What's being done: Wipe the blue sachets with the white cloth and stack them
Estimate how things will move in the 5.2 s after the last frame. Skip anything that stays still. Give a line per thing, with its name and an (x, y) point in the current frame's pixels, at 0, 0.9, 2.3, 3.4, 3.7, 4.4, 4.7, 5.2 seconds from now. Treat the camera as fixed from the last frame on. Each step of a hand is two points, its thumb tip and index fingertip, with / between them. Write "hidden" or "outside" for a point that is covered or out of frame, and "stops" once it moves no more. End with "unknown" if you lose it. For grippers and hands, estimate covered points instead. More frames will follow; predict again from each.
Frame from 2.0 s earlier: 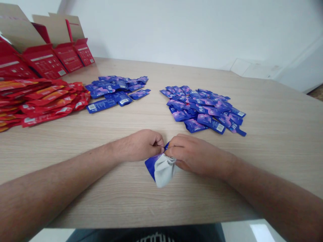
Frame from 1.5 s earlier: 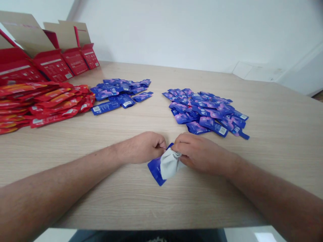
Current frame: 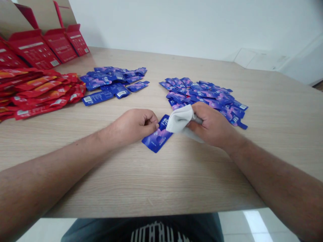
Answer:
white cloth: (181, 120) (186, 115) (157, 159) (154, 166) (154, 162) (158, 153) (166, 145) (159, 158)
blue sachet: (158, 136) (182, 170) (150, 150) (150, 149) (148, 149) (148, 150) (158, 155) (149, 150)
left hand: (155, 127)/(154, 129) (177, 227)/(185, 201) (158, 141)/(159, 146) stops
right hand: (185, 124)/(182, 119) (188, 118)/(187, 110) (167, 147)/(162, 147) (166, 150)/(163, 152) (167, 147)/(164, 147) (170, 144)/(168, 144) (173, 143)/(170, 142) (172, 146)/(168, 146)

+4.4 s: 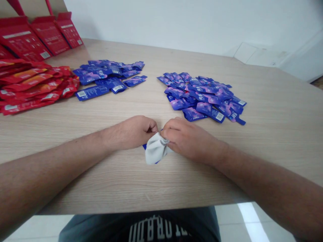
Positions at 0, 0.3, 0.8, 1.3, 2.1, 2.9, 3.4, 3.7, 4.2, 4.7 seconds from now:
white cloth: (156, 149) (164, 141) (157, 153) (165, 148) (168, 142) (168, 141) (158, 150) (163, 142) (156, 154) (162, 152)
blue sachet: (146, 146) (156, 151) (147, 146) (152, 148) (156, 149) (157, 149) (148, 148) (156, 152) (147, 148) (151, 148)
right hand: (168, 140)/(166, 140) (171, 138)/(168, 138) (170, 142)/(166, 142) (173, 142)/(169, 142) (175, 140)/(172, 140) (173, 139)/(171, 139) (170, 143)/(167, 142) (172, 139)/(169, 138) (169, 145)/(167, 145) (171, 146)/(170, 146)

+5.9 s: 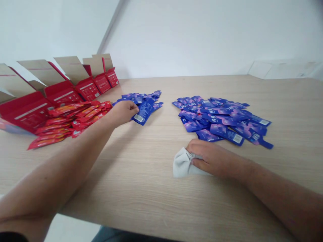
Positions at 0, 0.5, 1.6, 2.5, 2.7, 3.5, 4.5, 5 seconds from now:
white cloth: (184, 163) (182, 163) (178, 163) (178, 163) (179, 163) (188, 171) (186, 148) (173, 151)
blue sachet: (144, 112) hidden (135, 99) stops
red and orange sachet: hidden hidden (200, 111) (181, 111) (176, 110) (181, 150) (175, 150) (181, 162)
right hand: (192, 161)/(189, 161) (190, 160)/(188, 161) (189, 160)/(184, 159) (189, 160)/(184, 158) (190, 160)/(184, 159) (197, 168)/(194, 167) (191, 148)/(189, 147) (189, 147)/(188, 148)

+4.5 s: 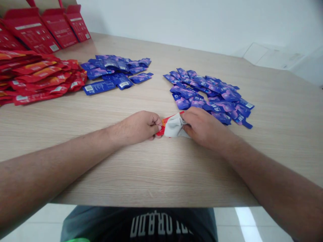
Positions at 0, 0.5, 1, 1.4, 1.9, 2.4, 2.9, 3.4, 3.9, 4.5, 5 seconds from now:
white cloth: (175, 126) (161, 128) (175, 122) (180, 119) (164, 129) (179, 123) (184, 138) (195, 112) (168, 127) (155, 146) (167, 127)
red and orange sachet: (164, 127) (168, 139) (170, 134) (172, 132) (170, 130) (167, 129) (163, 127) (166, 121) (164, 147) (168, 122) (165, 141)
left hand: (158, 131)/(160, 134) (160, 135)/(161, 136) (159, 133)/(160, 137) (158, 133)/(159, 136) (159, 134)/(158, 136) (159, 123)/(163, 123) (167, 123)/(164, 114) (167, 128)/(166, 126) (170, 138)/(170, 138) (168, 125)/(164, 129) (170, 130)/(167, 132)
right hand: (180, 126)/(178, 125) (179, 124)/(177, 126) (182, 123)/(181, 124) (183, 122)/(182, 122) (180, 125)/(179, 126) (183, 123)/(179, 119) (176, 133)/(171, 125) (192, 107)/(190, 99) (178, 123)/(177, 119) (172, 136)/(170, 135) (174, 130)/(170, 128)

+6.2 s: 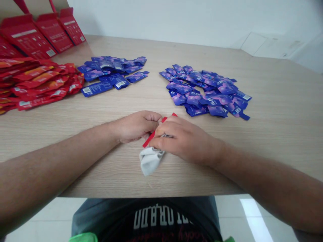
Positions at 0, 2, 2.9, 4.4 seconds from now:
white cloth: (151, 160) (172, 127) (169, 131) (160, 139)
red and orange sachet: (154, 134) hidden hidden outside
right hand: (164, 138)/(157, 138) (178, 126)/(176, 125) (177, 127)/(173, 128) (169, 133)/(164, 131)

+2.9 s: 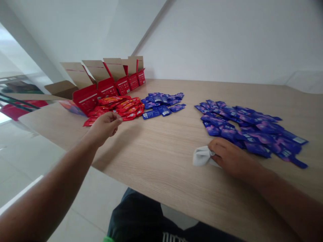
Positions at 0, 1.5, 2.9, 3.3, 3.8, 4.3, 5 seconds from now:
white cloth: (203, 156) (195, 161) (203, 165) (200, 169) (202, 167) (204, 167) (207, 166)
blue sachet: hidden (222, 128) (192, 169) (189, 168) (190, 168) (192, 168) (194, 167)
left hand: (129, 122)/(126, 122) (227, 127)/(222, 126) (199, 157)/(197, 162) stops
right hand: (211, 154)/(208, 154) (204, 158)/(199, 155) (210, 158)/(204, 156) (210, 162)/(203, 162) (214, 162)/(205, 160) (210, 163)/(202, 161) (213, 162)/(204, 159)

